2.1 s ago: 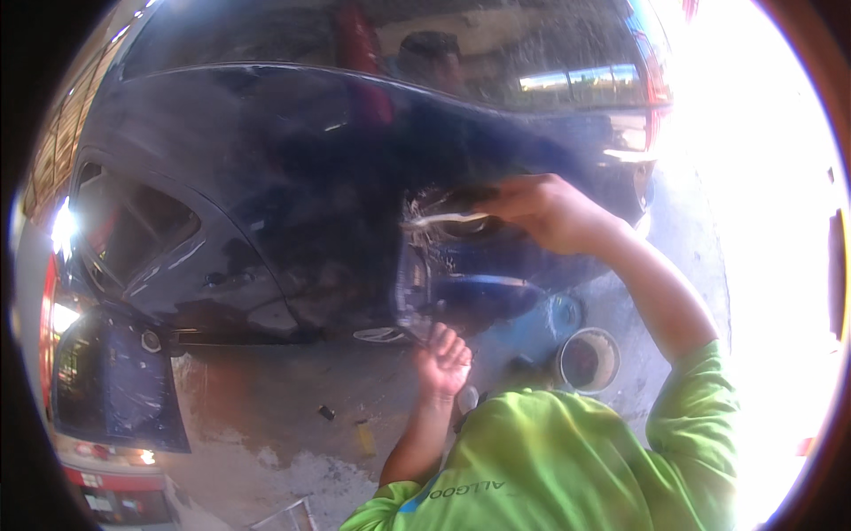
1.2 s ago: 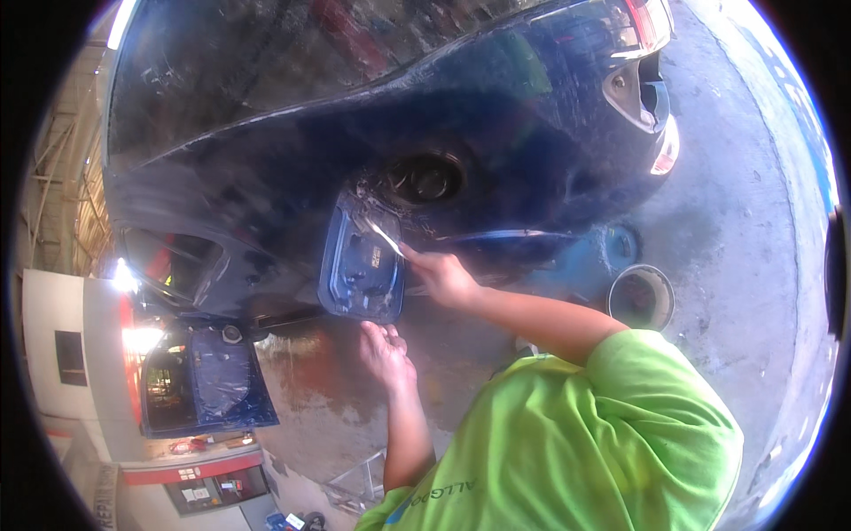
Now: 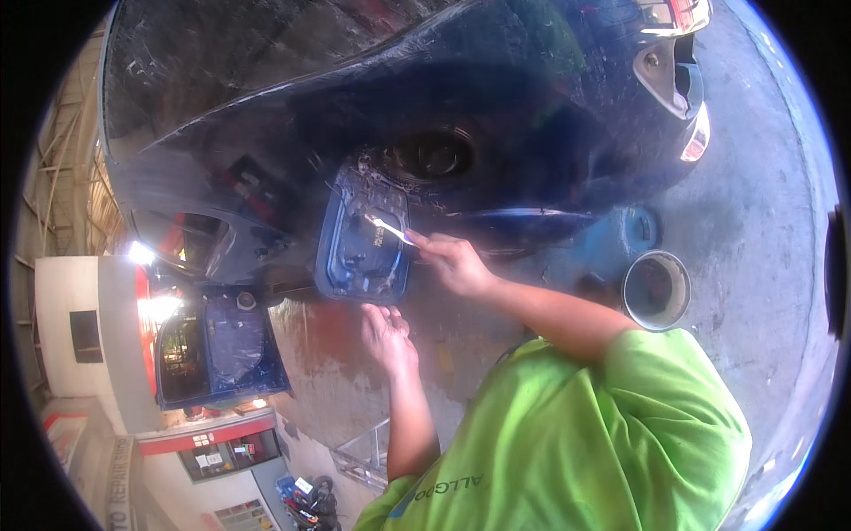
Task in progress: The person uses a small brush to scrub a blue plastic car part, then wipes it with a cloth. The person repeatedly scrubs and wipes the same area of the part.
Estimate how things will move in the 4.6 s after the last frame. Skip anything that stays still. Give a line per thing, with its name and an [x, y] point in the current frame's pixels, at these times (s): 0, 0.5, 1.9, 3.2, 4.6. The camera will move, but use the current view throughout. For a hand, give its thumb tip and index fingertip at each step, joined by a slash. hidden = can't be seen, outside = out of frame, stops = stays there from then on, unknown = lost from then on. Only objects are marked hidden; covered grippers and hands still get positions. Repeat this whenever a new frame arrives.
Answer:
white toothbrush: [392, 231] [423, 209] [422, 213] [398, 222] [393, 226]
blue fuel filler door: [364, 246] [392, 232] [395, 230] [377, 235] [373, 238]
left hand: [363, 304]/[379, 308] [440, 262]/[411, 265] [441, 266]/[413, 239] [414, 275]/[394, 250] [400, 280]/[394, 262]
right hand: [433, 263]/[415, 241] [446, 226]/[440, 218] [445, 225]/[441, 219] [409, 237]/[417, 245] [407, 244]/[411, 252]

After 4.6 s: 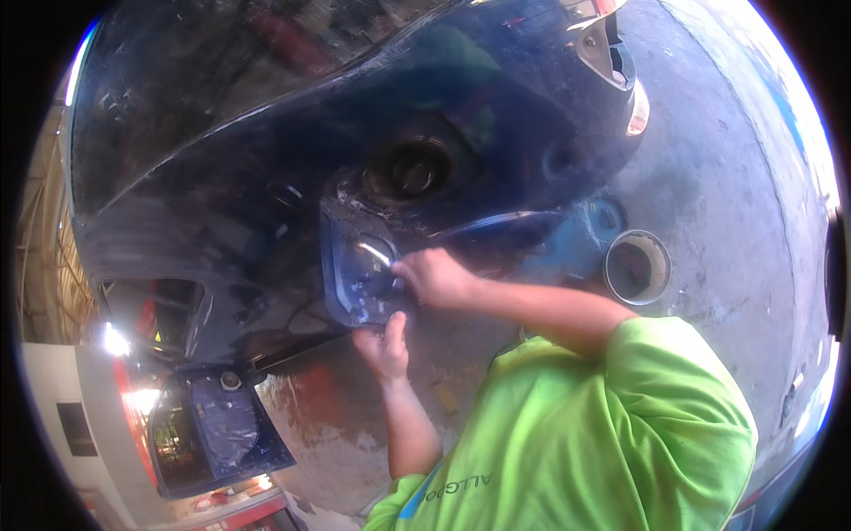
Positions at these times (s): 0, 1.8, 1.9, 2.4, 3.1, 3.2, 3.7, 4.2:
white toothbrush: [379, 256] [494, 297] [503, 302] [620, 284] hidden hidden hidden hidden
purple cloth: hidden hidden hidden hidden [611, 267] [613, 259] [576, 238] [337, 235]
left hand: [397, 312]/[387, 295] [463, 315]/[466, 309] [481, 309]/[487, 306] [569, 285]/[581, 288] [566, 301]/[580, 301] [567, 293]/[581, 295] [531, 219]/[547, 200] [340, 367]/[343, 347]
right hand: [398, 272]/[402, 281] [509, 302]/[510, 308] [519, 311]/[520, 317] [624, 289]/[624, 290] [612, 267]/[608, 272] [615, 267]/[612, 271] [572, 262]/[574, 229] [341, 253]/[323, 225]

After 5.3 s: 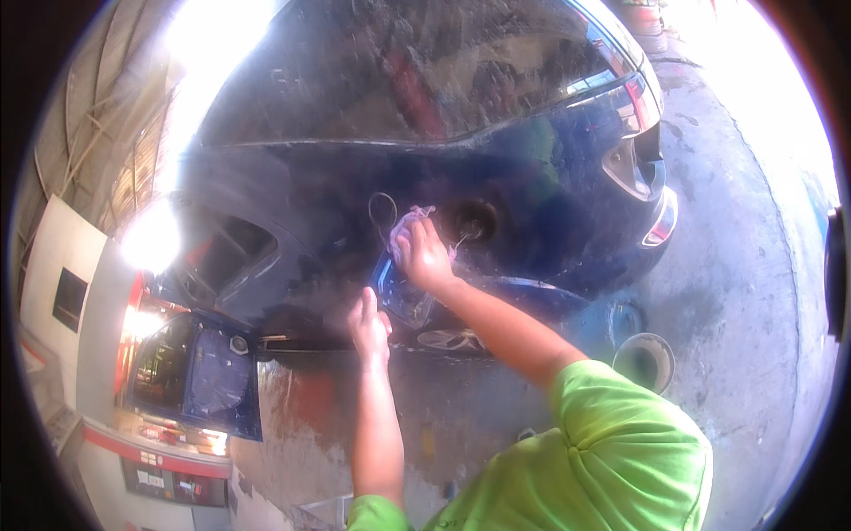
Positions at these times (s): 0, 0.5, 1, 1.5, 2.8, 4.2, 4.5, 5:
purple cloth: [411, 234] [420, 234] [502, 255] [424, 254] [417, 262] [443, 252] [438, 253] [429, 246]
looped black wire: [383, 211] [383, 211] [383, 211] [383, 211] [383, 211] [383, 211] [383, 211] [377, 228]
left hand: [367, 289]/[383, 296] [366, 289]/[383, 292] [363, 291]/[381, 293] [361, 291]/[374, 305] [379, 254]/[373, 249] [399, 251]/[394, 240] [400, 251]/[396, 242] [384, 247]/[385, 249]
right hand: [401, 237]/[405, 230] [411, 241]/[409, 224] [517, 238]/[498, 237] [426, 262]/[422, 257] [416, 267]/[408, 255] [410, 260]/[397, 232] [402, 252]/[403, 229] [432, 256]/[428, 239]

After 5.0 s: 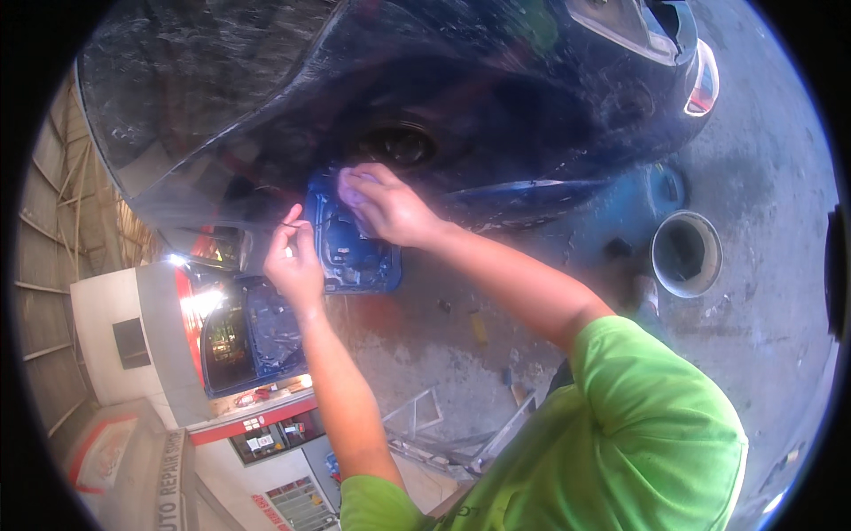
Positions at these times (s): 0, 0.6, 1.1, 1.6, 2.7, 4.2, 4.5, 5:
purple cloth: [359, 195] [402, 202] [379, 202] [385, 186] [389, 221] [399, 227] [405, 224] [413, 260]
looped black wire: [279, 216] [282, 213] [270, 212] [277, 206] [266, 203] [263, 209] [265, 206] [260, 215]
right hand: [367, 206]/[355, 187] [376, 203]/[362, 182] [388, 202]/[380, 185] [402, 171]/[393, 161] [372, 240]/[352, 229] [398, 260]/[387, 254] [396, 262]/[388, 257] [406, 250]/[407, 241]

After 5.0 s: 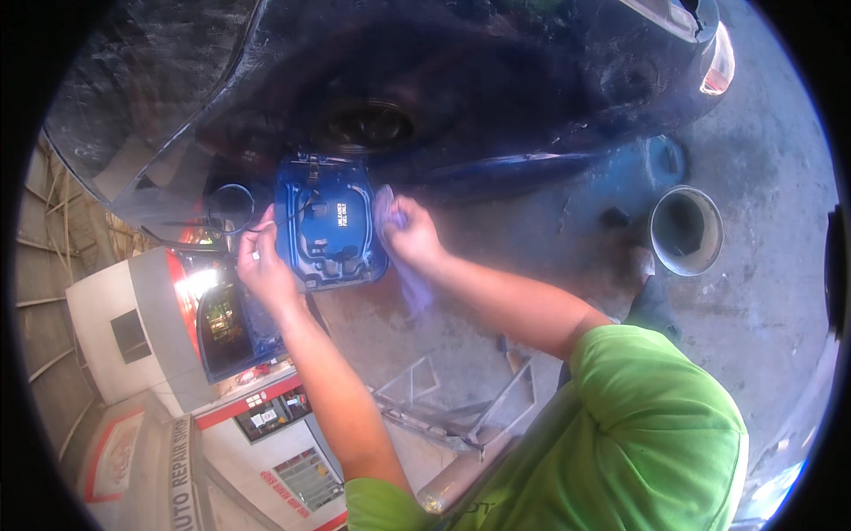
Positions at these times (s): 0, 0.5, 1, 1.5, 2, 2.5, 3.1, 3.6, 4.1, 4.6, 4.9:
purple cloth: [398, 242] [386, 196] [388, 210] [395, 216] [378, 189] [390, 267] [455, 280] [332, 270] [376, 250] [356, 266] [332, 271]
blue fuel filler door: [331, 226] [329, 226] [329, 226] [330, 227] [330, 226] [327, 224] [327, 224] [327, 224] [325, 213] [329, 206] [331, 205]
left hand: [266, 223]/[273, 227] [266, 225]/[272, 228] [265, 227]/[271, 227] [262, 226]/[270, 229] [266, 227]/[273, 231] [342, 277]/[361, 255] [427, 279]/[449, 256] [285, 280]/[299, 250] [283, 237]/[295, 201] [281, 236]/[301, 203] [300, 240]/[306, 217]
right hand: [389, 231]/[390, 222] [380, 198]/[384, 197] [383, 203]/[386, 201] [376, 201]/[382, 200] [377, 191]/[380, 195] [390, 279]/[389, 266] [456, 284]/[449, 274] [355, 284]/[339, 268] [364, 272]/[357, 261] [342, 280]/[332, 266] [314, 275]/[306, 267]

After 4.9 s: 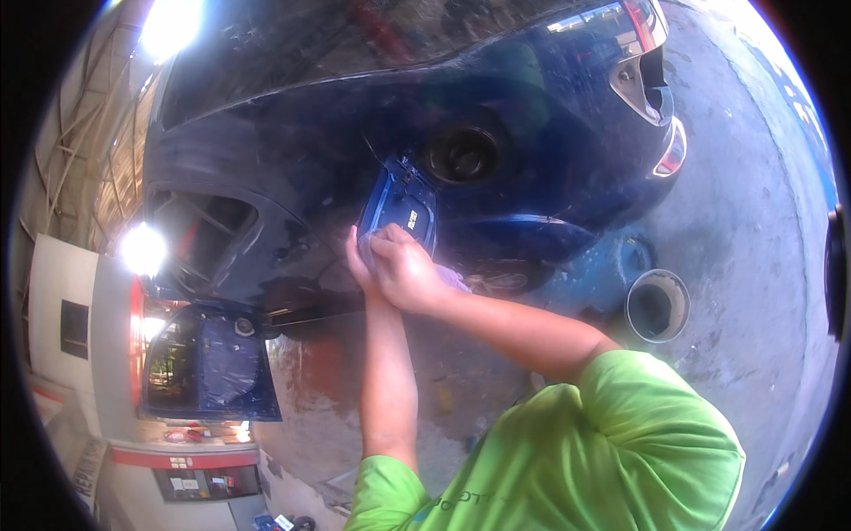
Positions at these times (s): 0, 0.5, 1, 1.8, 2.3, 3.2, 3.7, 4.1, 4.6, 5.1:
purple cloth: [399, 260] [389, 257] [401, 271] [453, 273] [434, 273] [450, 269] [461, 280] [425, 305] [461, 289] [470, 285]
left hand: [360, 240]/[366, 226] [346, 232]/[379, 225] [346, 231]/[373, 220] [342, 225]/[360, 206] [343, 227]/[362, 207] [342, 230]/[365, 213] stops
right hand: [380, 259]/[373, 251] [387, 261]/[374, 256] [399, 273]/[384, 263] [423, 292]/[414, 285] [423, 287]/[410, 274] [438, 284]/[429, 266] [440, 295]/[426, 282] [413, 292]/[407, 286] [410, 291]/[407, 273] [418, 287]/[412, 280]

